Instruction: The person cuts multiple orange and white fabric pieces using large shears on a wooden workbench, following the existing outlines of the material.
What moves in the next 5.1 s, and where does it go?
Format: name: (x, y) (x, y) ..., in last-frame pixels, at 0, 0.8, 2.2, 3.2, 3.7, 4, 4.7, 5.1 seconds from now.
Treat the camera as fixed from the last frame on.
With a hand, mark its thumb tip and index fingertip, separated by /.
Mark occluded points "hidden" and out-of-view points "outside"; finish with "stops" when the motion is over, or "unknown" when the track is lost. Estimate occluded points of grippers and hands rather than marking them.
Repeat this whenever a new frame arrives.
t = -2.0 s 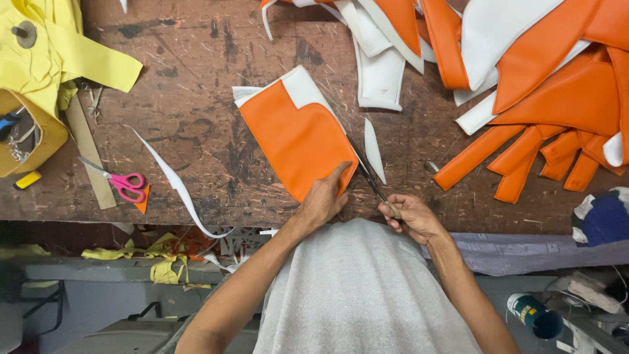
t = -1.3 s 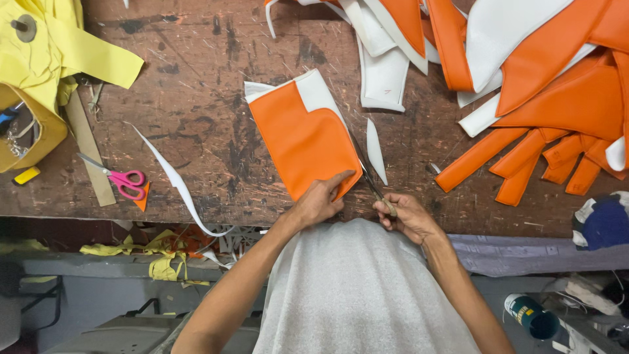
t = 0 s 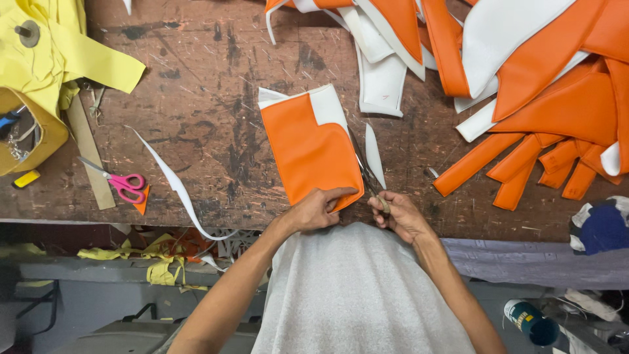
large dark metal shears: (368, 179) (367, 179) (363, 167) (378, 166) (385, 160) (385, 158) (379, 156) (379, 154)
left hand: (335, 217)/(354, 190) (330, 225)/(337, 206) (336, 201)/(343, 155) (333, 207)/(350, 163) stops
right hand: (372, 199)/(377, 203) (374, 207)/(379, 209) (370, 188)/(374, 194) (394, 192)/(400, 194) (409, 184)/(414, 182) (413, 180)/(414, 178) (401, 176)/(403, 175) (403, 176)/(404, 173)

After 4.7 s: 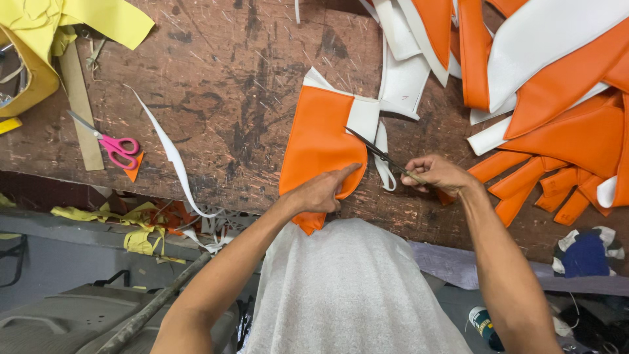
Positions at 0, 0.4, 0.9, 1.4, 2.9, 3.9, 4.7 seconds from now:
large dark metal shears: (385, 157) (386, 156) (383, 156) (385, 152) (381, 145) (376, 151) (350, 156)
left hand: (332, 204)/(355, 163) (334, 205)/(356, 163) (332, 206)/(356, 164) (332, 205)/(357, 165) (330, 209)/(358, 168) (360, 158)/(345, 133) (336, 148)/(340, 131)
right hand: (404, 180)/(407, 179) (407, 180)/(408, 178) (403, 177)/(403, 176) (408, 172)/(410, 171) (410, 166)/(411, 163) (391, 174)/(400, 175) (348, 182)/(351, 186)

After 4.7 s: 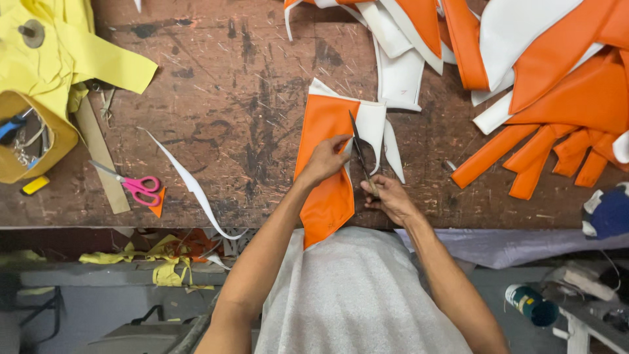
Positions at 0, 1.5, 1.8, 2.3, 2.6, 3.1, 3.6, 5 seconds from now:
large dark metal shears: (362, 159) (346, 167) (346, 163) (347, 160) (351, 156) (354, 150) (354, 150) (398, 181)
notched orange fabric piece with white backing: (326, 162) (319, 157) (318, 156) (317, 157) (317, 157) (317, 159) (317, 159) (311, 134)
left hand: (346, 154)/(348, 136) (335, 159)/(349, 141) (333, 158)/(349, 142) (330, 159)/(348, 141) (328, 159)/(348, 142) (326, 162)/(349, 146) (323, 163)/(347, 146) (335, 116)/(346, 97)
right hand: (364, 185)/(367, 188) (336, 183)/(336, 189) (334, 182)/(335, 188) (333, 182)/(335, 187) (337, 178)/(339, 183) (340, 173)/(343, 179) (341, 174)/(342, 180) (409, 229)/(406, 218)

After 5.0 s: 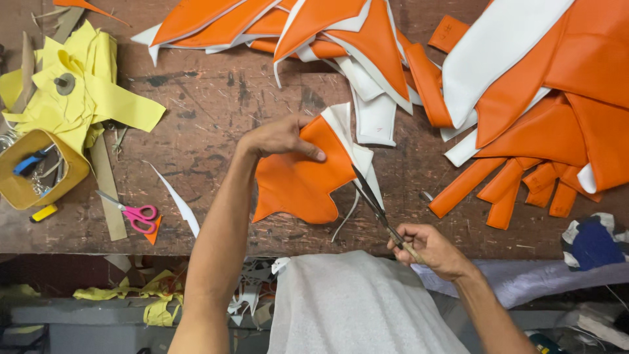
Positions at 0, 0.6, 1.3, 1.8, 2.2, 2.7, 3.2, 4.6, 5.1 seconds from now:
notched orange fabric piece with white backing: (303, 175) (311, 178) (312, 176) (312, 177) (312, 179) (320, 190) (324, 198) (328, 177) (326, 176)
left hand: (322, 160)/(332, 144) (333, 164)/(343, 149) (332, 166)/(343, 149) (332, 168)/(345, 144) (333, 169)/(342, 155) (341, 181)/(345, 171) (347, 191)/(352, 181) (332, 173)/(337, 177) (338, 178)/(328, 164)
right hand: (394, 258)/(392, 248) (396, 246)/(393, 238) (395, 243)/(395, 240) (396, 244)/(395, 241) (394, 246)/(395, 243) (392, 242)/(392, 237) (391, 240)/(391, 235) (393, 254)/(407, 218) (388, 245)/(401, 216)

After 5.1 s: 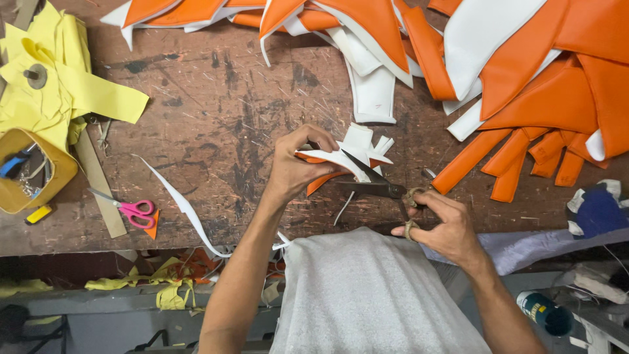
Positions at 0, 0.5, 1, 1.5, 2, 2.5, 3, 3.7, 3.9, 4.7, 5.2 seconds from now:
large dark metal shears: (393, 191) (391, 190) (415, 170) (502, 199) (434, 176) (388, 159) (432, 166) (435, 161) (433, 160) (378, 175) (404, 185)
notched orange fabric piece with white backing: (329, 165) (338, 167) (362, 175) hidden hidden hidden hidden hidden hidden hidden hidden
long curved orange fabric piece with white backing: hidden hidden hidden hidden hidden hidden hidden outside outside (258, 136) (254, 135)
small leaf-shaped white scrap: hidden hidden hidden (380, 175) (341, 192) hidden hidden hidden hidden hidden hidden
white offcut with thin tail: (358, 141) (358, 141) (358, 141) (358, 141) (314, 165) hidden hidden hidden hidden hidden hidden
pointed orange fabric piece with white edge: (375, 29) (375, 29) (375, 29) (375, 29) (375, 29) (375, 29) (351, 18) hidden hidden (341, 72) (341, 72)
white stitched fabric panel: (372, 95) (372, 95) (372, 95) (372, 95) (372, 95) (372, 95) (355, 82) hidden hidden (348, 90) (348, 90)
left hand: (342, 167)/(330, 152) (347, 161)/(333, 154) (367, 166)/(361, 150) outside (336, 190)/(344, 165) (293, 175)/(299, 161) (342, 103)/(344, 92) outside (17, 1)/outside (392, 193)/(390, 184) (339, 178)/(341, 138)
right hand: (397, 233)/(411, 202) (396, 228)/(403, 209) (401, 207)/(408, 190) (469, 207)/(467, 210) (415, 200)/(418, 196) (380, 192)/(381, 185) (418, 202)/(418, 199) (420, 189)/(421, 182) (419, 187)/(418, 182) (379, 211)/(380, 203) (398, 214)/(400, 209)

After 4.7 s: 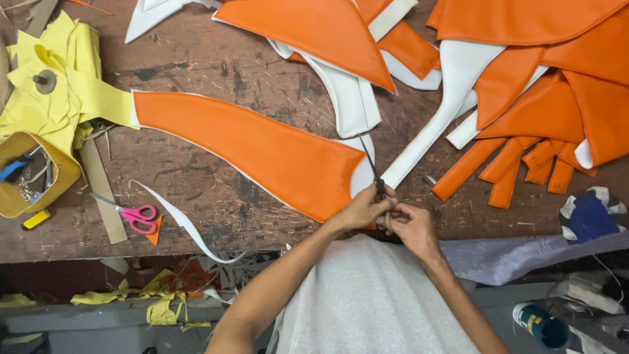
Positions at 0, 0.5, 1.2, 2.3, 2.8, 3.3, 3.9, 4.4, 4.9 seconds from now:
large dark metal shears: (379, 185) (403, 195) (399, 220) (384, 240) (382, 231) (382, 221) (383, 229) (384, 234) (380, 241)
long curved orange fabric piece with white backing: (265, 148) (261, 146) (251, 143) (250, 149) (256, 158) (255, 155) (263, 160) (267, 156) (267, 154)
left hand: (393, 202)/(390, 194) (341, 189)/(343, 150) (357, 229)/(341, 208) (329, 221)/(325, 217) (337, 227)/(341, 223) (339, 228)/(341, 225) (348, 244)/(333, 231) (352, 231)/(342, 216) (349, 238)/(349, 226)
right hand: (381, 220)/(382, 212) (399, 223)/(400, 218) (400, 249)/(402, 244) (403, 259)/(405, 259) (408, 244)/(406, 243) (409, 229)/(410, 227) (409, 245)/(408, 250) (405, 247)/(404, 256) (399, 260)/(404, 264)

